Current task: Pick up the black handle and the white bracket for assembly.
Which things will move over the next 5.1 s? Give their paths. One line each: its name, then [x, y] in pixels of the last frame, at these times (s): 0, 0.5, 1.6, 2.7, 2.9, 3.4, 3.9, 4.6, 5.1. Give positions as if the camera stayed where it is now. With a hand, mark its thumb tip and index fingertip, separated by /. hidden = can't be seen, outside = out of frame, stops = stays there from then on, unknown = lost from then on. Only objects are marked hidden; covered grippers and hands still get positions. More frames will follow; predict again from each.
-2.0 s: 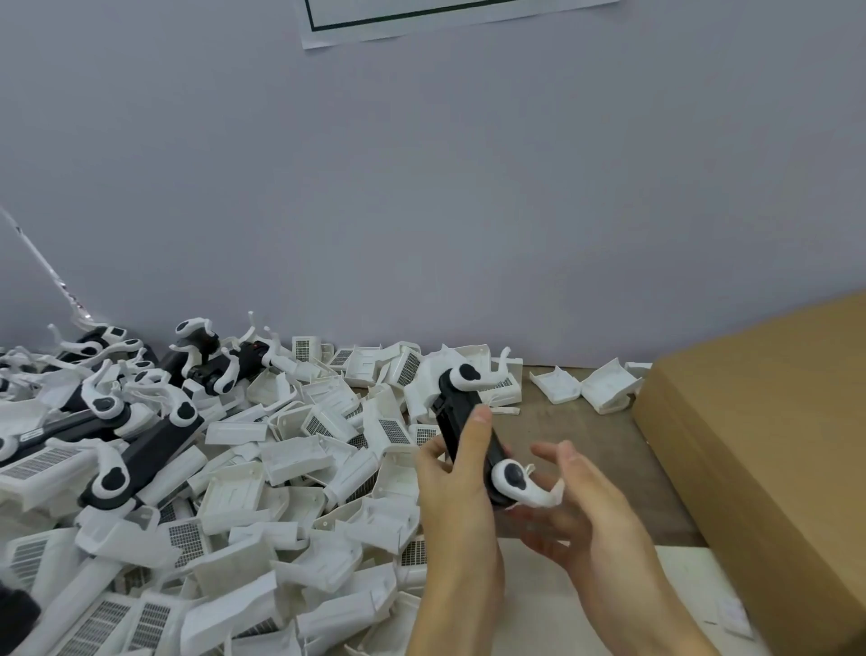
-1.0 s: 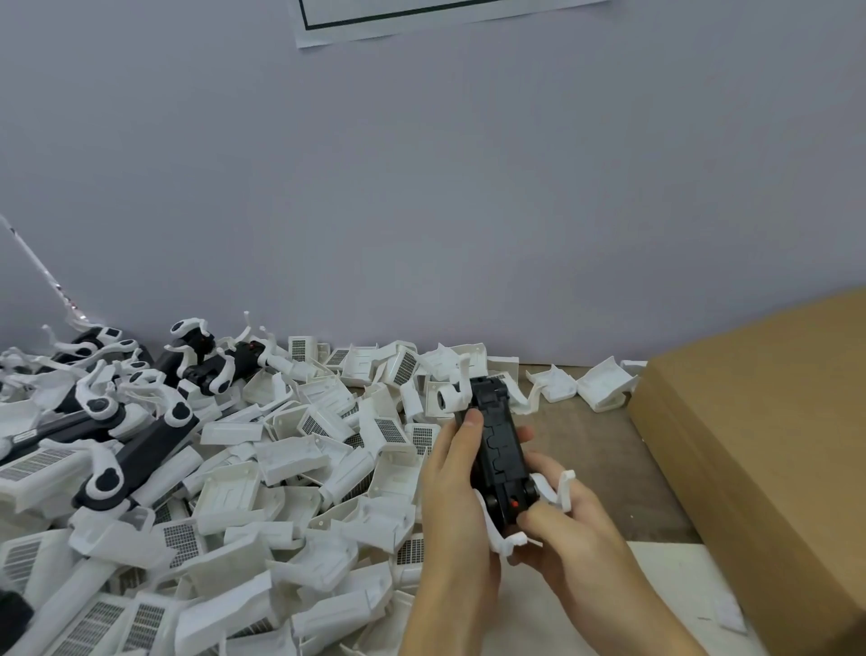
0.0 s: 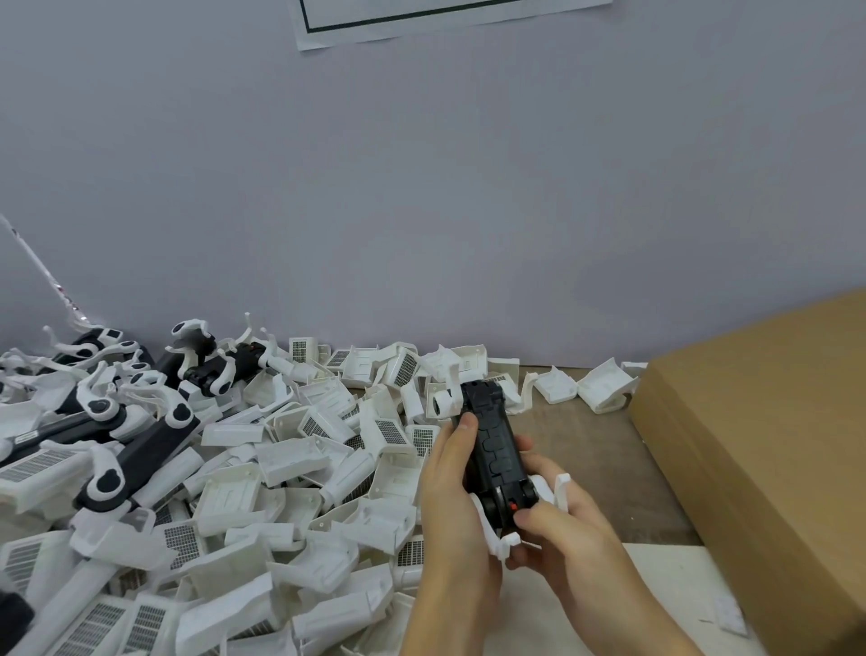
black toy body with white legs: [495, 453] [498, 453] [495, 454] [469, 444] [476, 445] [542, 438] [498, 457] [415, 436] [484, 445]
white grille cover: hidden hidden hidden hidden hidden [465, 443] hidden hidden [573, 456]
left hand: [481, 421]/[509, 427] [497, 413]/[505, 424] [476, 421]/[501, 433] [460, 431]/[467, 424] [489, 422]/[457, 415] [518, 417]/[555, 441] [494, 411]/[526, 443] [382, 410]/[420, 411] [464, 403]/[498, 424]
right hand: [514, 524]/[490, 457] [496, 497]/[495, 444] [495, 507]/[494, 449] [539, 472]/[533, 433] [551, 457]/[537, 433] [558, 449]/[524, 441] [520, 468]/[491, 456] [484, 457]/[500, 473] [594, 458]/[593, 472]

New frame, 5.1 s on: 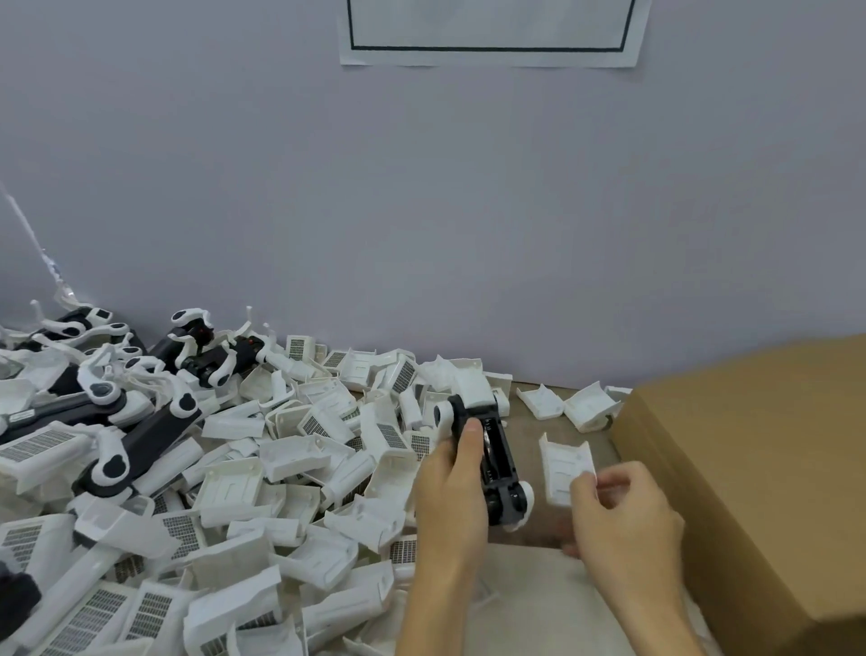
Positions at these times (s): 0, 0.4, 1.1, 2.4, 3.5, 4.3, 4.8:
black toy body with white legs: [489, 456] [522, 478] [511, 473] [511, 463] [542, 480] [550, 486] [532, 472]
white grille cover: [566, 471] [564, 468] [541, 467] [520, 473] [540, 475] [549, 481] [531, 464]
left hand: [473, 415]/[502, 437] [522, 439]/[543, 454] [507, 436]/[535, 459] [538, 439]/[535, 442] [537, 444]/[557, 493] [538, 442]/[558, 489] [530, 446]/[556, 467]
right hand: [584, 474]/[583, 487] [571, 472]/[588, 490] [519, 486]/[541, 475] [492, 492]/[515, 435] [560, 452]/[517, 458] [560, 446]/[520, 458] [547, 453]/[515, 456]

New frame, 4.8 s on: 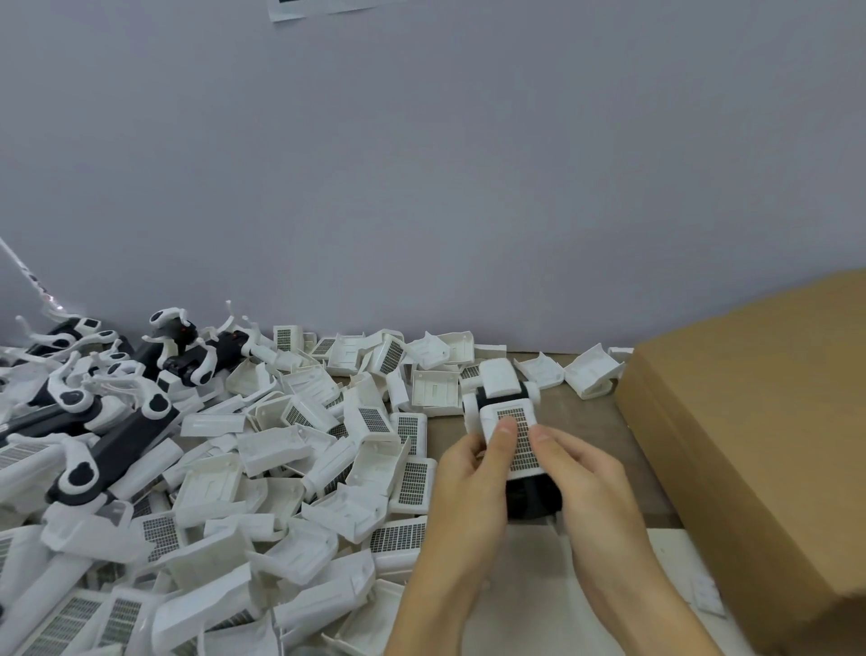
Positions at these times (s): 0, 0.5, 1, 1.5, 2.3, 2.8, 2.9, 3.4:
black toy body with white legs: [516, 446] [515, 438] [489, 421] [519, 407] [518, 454] [534, 451] [528, 447] [492, 475]
white grille cover: [516, 438] [515, 427] [490, 411] [521, 395] [533, 431] [506, 471] [500, 468] hidden
left hand: [512, 419]/[543, 439] [530, 432]/[538, 424] [506, 417]/[520, 415] [517, 412]/[546, 419] [478, 412]/[496, 406] [517, 416]/[521, 367] [507, 399]/[505, 361] [455, 396]/[483, 392]
right hand: [531, 425]/[495, 431] [536, 424]/[504, 426] [515, 425]/[520, 405] [537, 421]/[550, 383] [570, 431]/[529, 445] [553, 445]/[503, 459] [548, 436]/[487, 456] [512, 444]/[461, 458]

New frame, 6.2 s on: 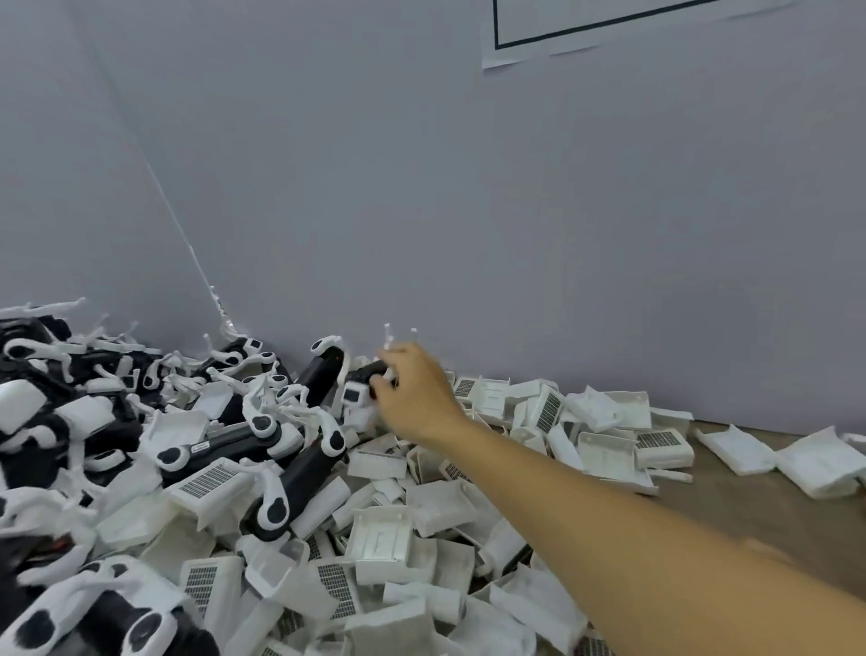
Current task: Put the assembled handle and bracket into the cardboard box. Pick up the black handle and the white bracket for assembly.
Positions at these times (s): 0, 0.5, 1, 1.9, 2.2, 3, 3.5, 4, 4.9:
black toy body with white legs: [372, 387] [838, 464] outside outside outside outside [771, 576] [844, 556] [833, 565]
right hand: [375, 374]/[378, 352] [767, 337]/[684, 395] outside/[853, 485] [771, 623]/[760, 538] [729, 626]/[732, 550] [831, 568]/[838, 506] [849, 553]/[818, 522] [794, 588]/[735, 570] [752, 599]/[741, 617]

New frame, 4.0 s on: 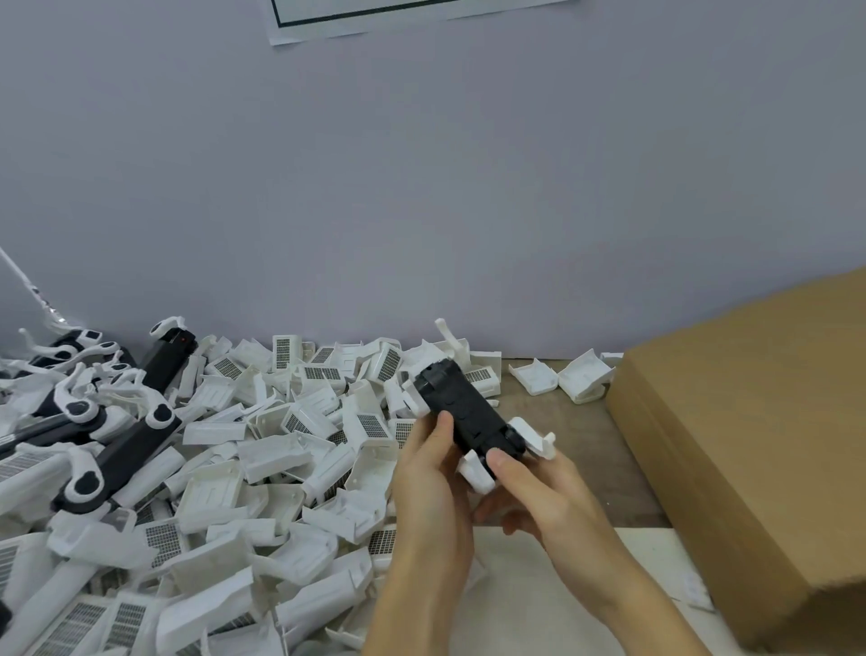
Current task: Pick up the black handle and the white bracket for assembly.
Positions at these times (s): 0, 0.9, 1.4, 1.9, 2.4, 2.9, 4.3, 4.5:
black toy body with white legs: [470, 415] [470, 423] [470, 419] [468, 416] [349, 417] [405, 427] [484, 430] [497, 428]
white grille cover: [475, 571] [475, 571] [475, 571] [475, 571] [450, 581] [535, 432] [552, 409] [513, 435]
left hand: [452, 411]/[479, 404] [449, 414]/[468, 397] [450, 411]/[472, 397] [450, 410]/[468, 395] [323, 414]/[325, 398] [438, 401]/[422, 402] [473, 414]/[476, 394] [496, 412]/[502, 395]
right hand: [489, 453]/[471, 453] [482, 471]/[464, 482] [489, 473]/[470, 479] [477, 466]/[468, 478] [454, 603]/[440, 566] [560, 421]/[537, 431] [531, 421]/[552, 397] [491, 444]/[513, 416]

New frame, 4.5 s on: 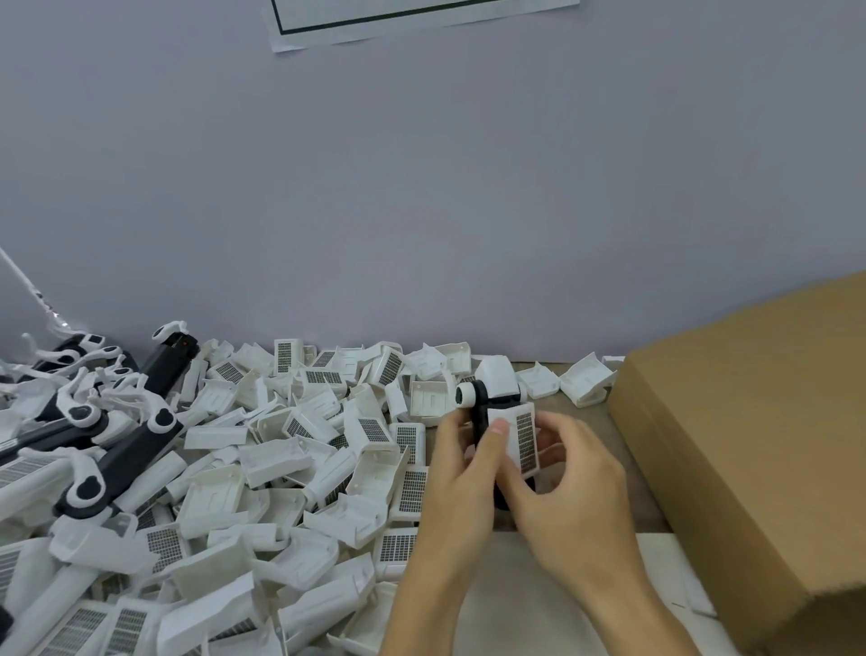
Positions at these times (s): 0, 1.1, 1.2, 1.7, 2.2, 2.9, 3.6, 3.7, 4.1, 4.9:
black toy body with white legs: [498, 433] [474, 440] [485, 440] [518, 459] [515, 453] [502, 436] [527, 418] [526, 429] [505, 451] [503, 444]
white grille cover: [514, 440] [473, 437] [483, 439] [518, 461] [513, 449] [502, 429] [531, 403] [542, 412] [529, 418] [499, 433]
left hand: [498, 417]/[503, 399] [480, 414]/[474, 405] [487, 413]/[483, 407] [501, 414]/[521, 439] [507, 427]/[523, 421] [497, 437]/[500, 413] [452, 409]/[461, 407] [448, 401]/[431, 385] [422, 404]/[444, 395] [439, 403]/[462, 428]
right hand: [492, 448]/[515, 420] [489, 450]/[483, 432] [505, 431]/[490, 429] [520, 419]/[488, 444] [518, 425]/[489, 436] [512, 439]/[505, 421] [542, 421]/[528, 437] [558, 426]/[532, 449] [538, 433]/[492, 456] [514, 470]/[497, 422]

